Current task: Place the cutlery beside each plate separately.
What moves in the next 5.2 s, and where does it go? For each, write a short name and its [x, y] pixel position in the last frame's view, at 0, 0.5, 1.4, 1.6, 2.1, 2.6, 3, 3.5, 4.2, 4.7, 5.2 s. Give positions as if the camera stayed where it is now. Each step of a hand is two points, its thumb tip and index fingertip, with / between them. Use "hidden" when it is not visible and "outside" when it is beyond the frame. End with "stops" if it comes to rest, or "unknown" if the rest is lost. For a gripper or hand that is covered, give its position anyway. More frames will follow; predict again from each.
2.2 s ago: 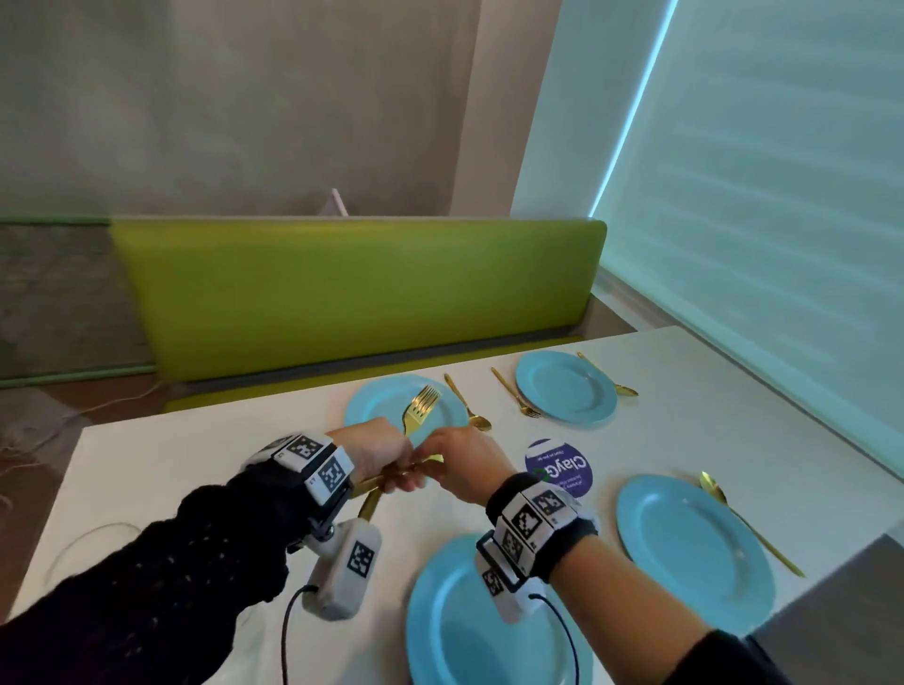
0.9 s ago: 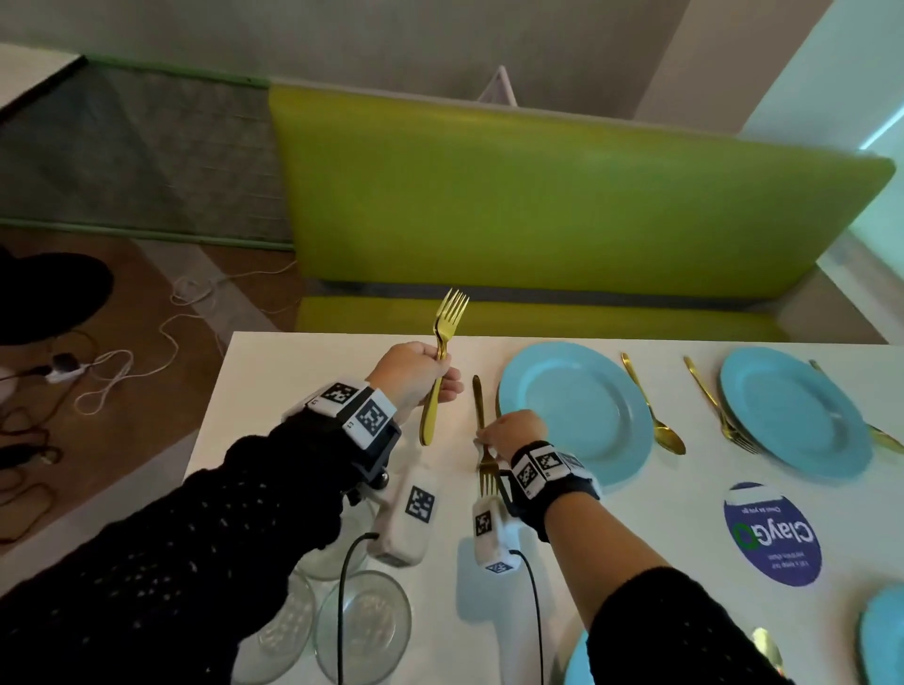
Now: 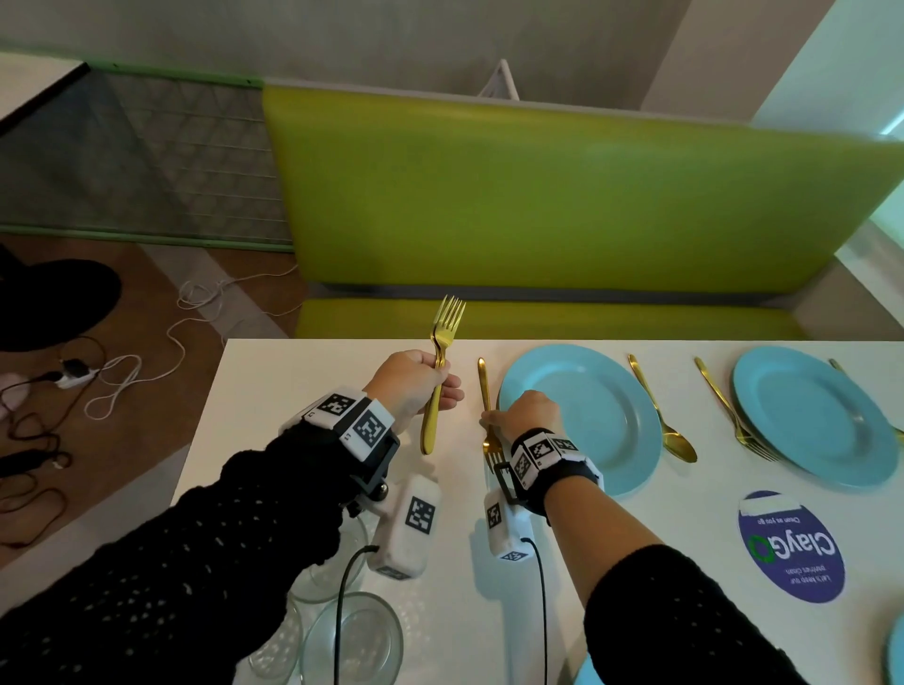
gold fork: [439, 369] [445, 369] [666, 629] outside outside outside outside outside outside outside outside
gold fork: [439, 369] [445, 369] [668, 633] outside outside outside outside outside outside outside outside
left hand: [446, 364]/[452, 366] [453, 364]/[457, 368] [684, 635]/[689, 630] outside outside outside outside outside outside outside outside
right hand: [482, 417]/[512, 420] [482, 410]/[515, 420] [669, 659]/[666, 658] outside outside outside outside outside outside outside outside

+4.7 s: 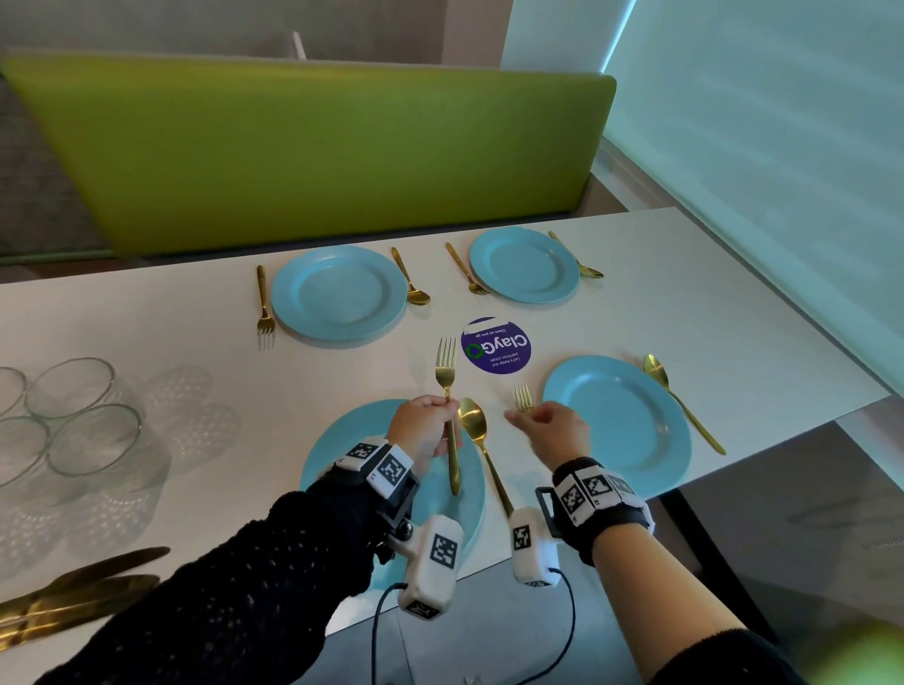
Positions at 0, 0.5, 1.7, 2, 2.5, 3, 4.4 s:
gold fork: [451, 414] [350, 470] [231, 522] [245, 518] [262, 518] [235, 531] [173, 541]
left hand: [456, 407]/[459, 406] [379, 452]/[381, 456] [167, 487]/[169, 485] [169, 496]/[173, 494] [170, 500]/[169, 502] [103, 609]/[91, 537] [135, 539]/[158, 519]
right hand: [506, 411]/[525, 426] [375, 466]/[373, 470] [274, 529]/[299, 523] [289, 525]/[316, 523] [296, 526]/[337, 517] [272, 513]/[314, 508] [181, 535]/[200, 556]

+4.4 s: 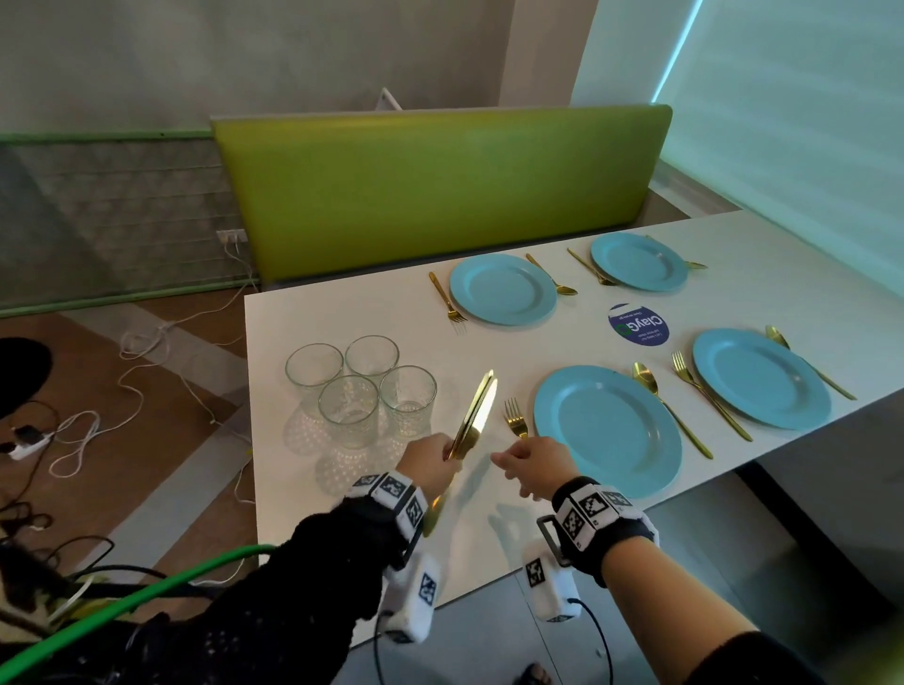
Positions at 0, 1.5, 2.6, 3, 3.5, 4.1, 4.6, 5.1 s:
gold table knife: [459, 449] [514, 457] [492, 404] stops
gold table knife: [459, 449] [469, 411] [477, 419] [494, 417] [599, 385] [698, 361] [687, 383] [694, 397]
gold table knife: [459, 449] [469, 411] [477, 419] [494, 417] [592, 385] [635, 333] [635, 333] [647, 338]
gold table knife: [459, 449] [469, 411] [477, 419] [494, 417] [592, 385] [635, 333] [637, 333] [649, 338]
left hand: [455, 459]/[455, 449] [475, 416]/[472, 411] [482, 422]/[480, 417] [502, 420]/[498, 415] [600, 404]/[598, 392] [644, 344]/[643, 336] [645, 342]/[643, 336] [655, 345]/[654, 339]
right hand: [493, 452]/[503, 470] [521, 461]/[522, 471] [539, 455]/[535, 463] [560, 447]/[562, 452] [599, 389]/[594, 397] [690, 365]/[687, 374] [703, 395]/[696, 403] [706, 406]/[700, 412]

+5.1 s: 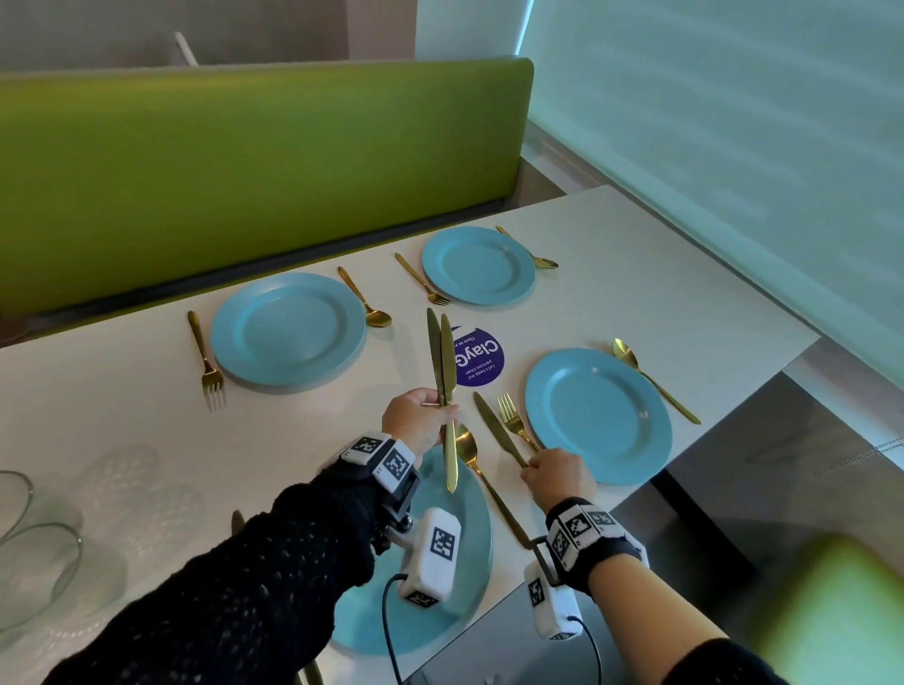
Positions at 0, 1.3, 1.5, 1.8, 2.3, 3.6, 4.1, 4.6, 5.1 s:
gold table knife: [446, 400] [459, 398] [454, 395] [453, 382] [403, 399] [405, 286] [400, 290] [404, 285] [405, 280]
gold table knife: [449, 400] [463, 398] [457, 395] [460, 388] [380, 372] [283, 291] stops
left hand: [457, 408]/[454, 401] [472, 406]/[469, 402] [467, 398]/[466, 395] [458, 389]/[462, 390] [399, 410]/[399, 397] [283, 287]/[291, 293] [286, 283]/[296, 287] [288, 285]/[297, 289] [287, 290]/[296, 293]
right hand: [532, 468]/[529, 472] [546, 442]/[537, 449] [563, 416]/[564, 417] [543, 411]/[541, 408] [412, 400]/[393, 398] [417, 290]/[422, 294] [410, 292]/[415, 298] [405, 286]/[413, 296] [401, 282]/[415, 294]

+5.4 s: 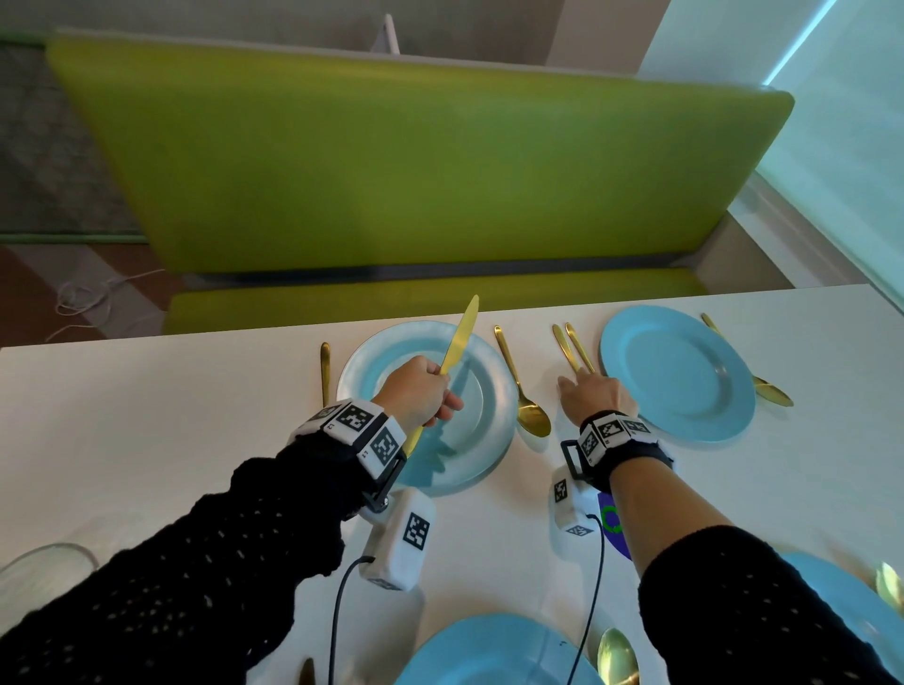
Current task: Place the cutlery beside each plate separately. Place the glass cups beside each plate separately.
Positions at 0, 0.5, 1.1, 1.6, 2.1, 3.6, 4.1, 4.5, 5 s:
gold table knife: [573, 364] [587, 388] stops
gold table knife: [444, 373] [456, 425] [304, 599] [306, 514] [298, 441] [306, 401] [306, 392] [307, 429] [307, 429]
left hand: [444, 371]/[452, 375] [447, 427]/[462, 438] [296, 641]/[346, 516] [194, 413]/[219, 398] [187, 356]/[176, 354] [175, 352]/[183, 347] [173, 359]/[181, 354] [151, 396]/[154, 394] outside
right hand: [567, 375]/[581, 383] [518, 416]/[509, 397] [309, 619]/[312, 598] [297, 503]/[305, 507] [296, 435]/[317, 429] [287, 404]/[312, 414] [286, 400]/[313, 409] [269, 437]/[295, 441] outside/[247, 627]

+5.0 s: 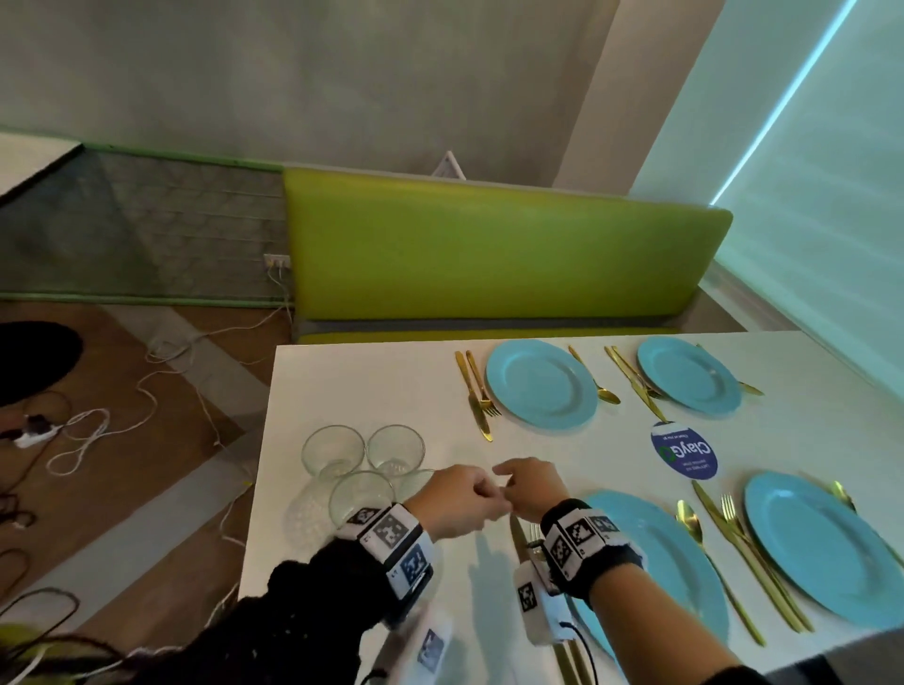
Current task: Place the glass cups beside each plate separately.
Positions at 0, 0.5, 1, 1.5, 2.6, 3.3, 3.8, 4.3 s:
clear drinking glass: [418, 493] [418, 493] [426, 508] [584, 448] [810, 427] [805, 432] stops
clear drinking glass: [362, 504] [362, 504] [359, 512] [504, 475] [727, 406] [737, 428] [743, 439] [740, 438]
left hand: [511, 499]/[505, 504] [375, 555]/[305, 532] [393, 538]/[342, 500] [528, 512]/[486, 455] [746, 433]/[708, 397] [752, 452]/[712, 419] [753, 465]/[719, 424] [749, 468]/[690, 407]
right hand: [494, 491]/[495, 474] [430, 561]/[459, 476] [407, 544]/[437, 480] [557, 477]/[588, 439] [785, 426]/[820, 435] [774, 434]/[819, 441] [789, 446]/[860, 443] [805, 453]/[890, 441]

